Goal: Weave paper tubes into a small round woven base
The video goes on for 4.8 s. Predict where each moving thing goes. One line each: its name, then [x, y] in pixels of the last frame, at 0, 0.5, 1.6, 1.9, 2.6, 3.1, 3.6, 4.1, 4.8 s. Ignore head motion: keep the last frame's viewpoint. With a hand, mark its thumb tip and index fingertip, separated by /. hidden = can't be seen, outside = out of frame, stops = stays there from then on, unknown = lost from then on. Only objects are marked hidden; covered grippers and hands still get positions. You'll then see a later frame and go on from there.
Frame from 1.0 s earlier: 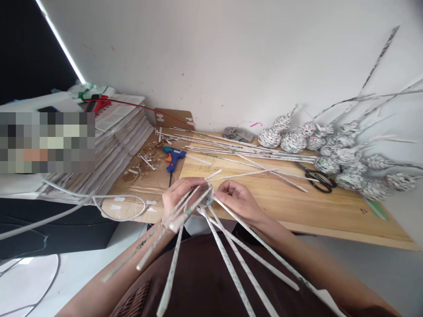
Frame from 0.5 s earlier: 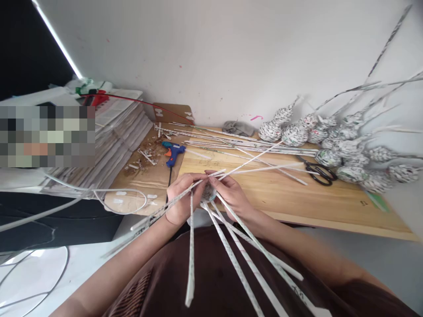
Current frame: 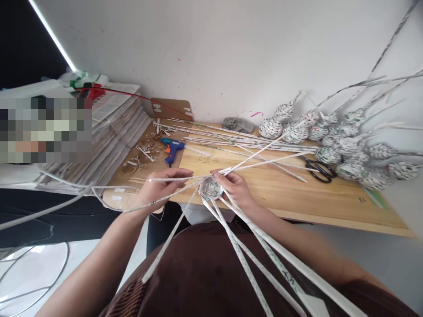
woven paper base with long spokes: [210, 188] [209, 193] [207, 194] [207, 194] [205, 192] [209, 192] [206, 191] [206, 193] [206, 195]
left hand: [192, 183]/[193, 175] [207, 182]/[208, 181] [205, 181]/[207, 180] [207, 182]/[207, 180] [206, 180]/[205, 181] [207, 181]/[206, 182] [205, 183]/[205, 181] [204, 181]/[207, 179] [205, 185]/[212, 184]
right hand: [214, 173]/[212, 174] [210, 178]/[208, 179] [210, 183]/[214, 182] [208, 185]/[212, 181] [212, 183]/[214, 185] [212, 181]/[215, 181] [212, 182]/[217, 180] [214, 185]/[216, 183] [211, 186]/[213, 185]

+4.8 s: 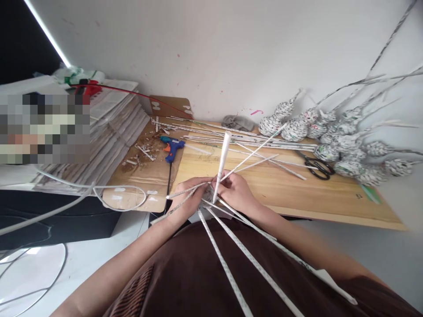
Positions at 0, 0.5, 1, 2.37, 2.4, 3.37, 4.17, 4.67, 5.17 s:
woven paper base with long spokes: [208, 194] [207, 195] [205, 197] [198, 197] [198, 197] hidden [112, 192] [104, 195] hidden
blue hot glue gun: [172, 145] [172, 145] [172, 145] [172, 145] [172, 145] [172, 145] [166, 142] [159, 130] [245, 159]
left hand: [207, 183]/[213, 182] [209, 184]/[213, 182] [208, 185]/[213, 185] [207, 185]/[205, 182] [207, 186]/[205, 182] unknown
right hand: [213, 185]/[215, 184] [214, 187]/[213, 184] [207, 179]/[206, 180] [197, 175]/[198, 177] [197, 175]/[198, 177] [206, 183]/[202, 187] [165, 151]/[175, 155] [164, 148]/[169, 142] [235, 187]/[235, 197]

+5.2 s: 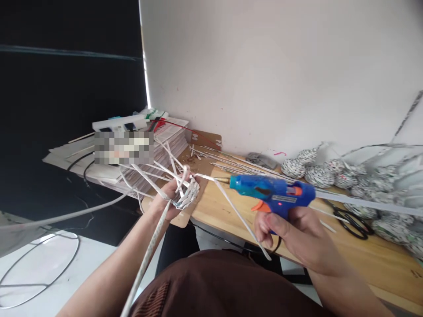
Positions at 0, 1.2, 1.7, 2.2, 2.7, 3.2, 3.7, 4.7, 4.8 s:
woven paper base with long spokes: hidden hidden hidden [203, 199] [195, 188] [179, 172] [190, 213] [197, 208] [196, 207]
blue hot glue gun: [276, 194] [243, 199] [242, 201] [243, 207] [252, 199] [231, 183] [204, 171] stops
right hand: [264, 215]/[263, 224] [244, 215]/[243, 217] [243, 215]/[249, 218] [250, 218]/[250, 219] [249, 214]/[247, 215] [228, 185]/[224, 191] [206, 167]/[198, 172] [252, 171]/[250, 172] [257, 173]/[254, 173]

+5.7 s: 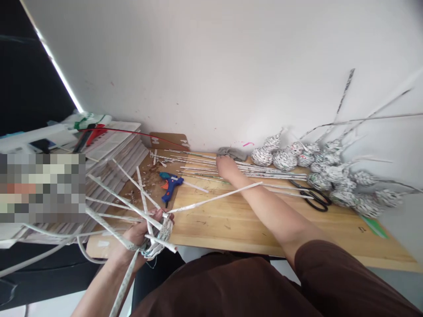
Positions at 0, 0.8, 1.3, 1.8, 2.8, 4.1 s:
woven paper base with long spokes: [159, 236] [162, 237] [165, 230] [150, 233] [141, 243] [125, 243]
long rolled newspaper tube: hidden [188, 159] [284, 189] [260, 193] [206, 220] hidden
left hand: [165, 213]/[165, 212] [172, 217]/[168, 213] [170, 209]/[170, 210] [159, 211]/[157, 213] [143, 217]/[151, 213] [125, 209]/[131, 216]
right hand: [221, 165]/[217, 163] [203, 161]/[196, 161] [265, 193]/[260, 194] [203, 185]/[202, 181] [172, 204]/[170, 206] [133, 207]/[129, 212]

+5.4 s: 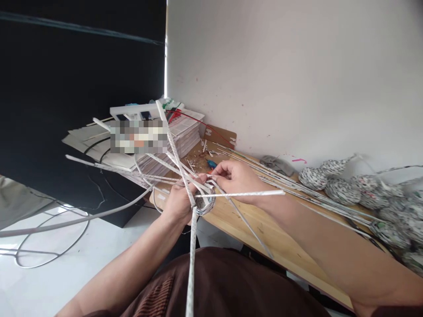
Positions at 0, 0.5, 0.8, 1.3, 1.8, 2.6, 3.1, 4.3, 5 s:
woven paper base with long spokes: [202, 201] [204, 201] [204, 201] [205, 203] [204, 200] [204, 200] [206, 200] [210, 206] [209, 208]
long rolled newspaper tube: hidden [256, 212] [261, 218] [260, 216] [262, 217] [272, 247] [272, 252] [277, 253] [272, 245]
left hand: [209, 175]/[207, 178] [211, 176]/[209, 178] [210, 178]/[209, 181] [212, 178]/[212, 183] [210, 177]/[209, 180] [206, 177]/[207, 177] [208, 178]/[207, 178] [215, 191]/[213, 184] [217, 191]/[215, 185]
right hand: [213, 178]/[212, 181] [212, 181]/[214, 182] [216, 181]/[216, 181] [209, 180]/[219, 183] [222, 178]/[223, 181] [226, 187]/[223, 191] [221, 188]/[220, 194] [230, 191]/[225, 193] [228, 191]/[225, 191]

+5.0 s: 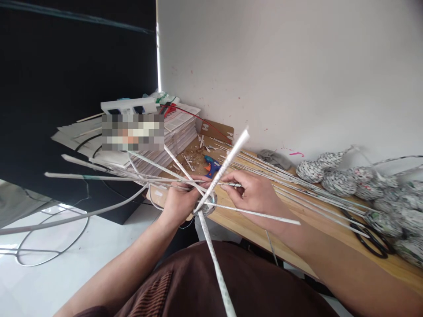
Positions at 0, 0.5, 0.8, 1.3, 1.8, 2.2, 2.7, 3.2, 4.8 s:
long rolled newspaper tube: [268, 238] [267, 241] [266, 241] [266, 241] [268, 234] [266, 238] [264, 240] [258, 227] [267, 189]
left hand: [213, 186]/[212, 180] [215, 187]/[214, 179] [215, 187]/[214, 180] [215, 188]/[215, 182] [214, 182]/[214, 182] [217, 187]/[216, 184] [217, 188]/[217, 185] [218, 187]/[217, 185] [202, 189]/[198, 187]
right hand: [225, 185]/[222, 186] [227, 187]/[225, 190] [227, 188]/[225, 190] [226, 188]/[222, 190] [230, 188]/[230, 192] [217, 190]/[219, 194] [221, 192]/[224, 197] [221, 192]/[227, 201] [349, 188]/[337, 185]

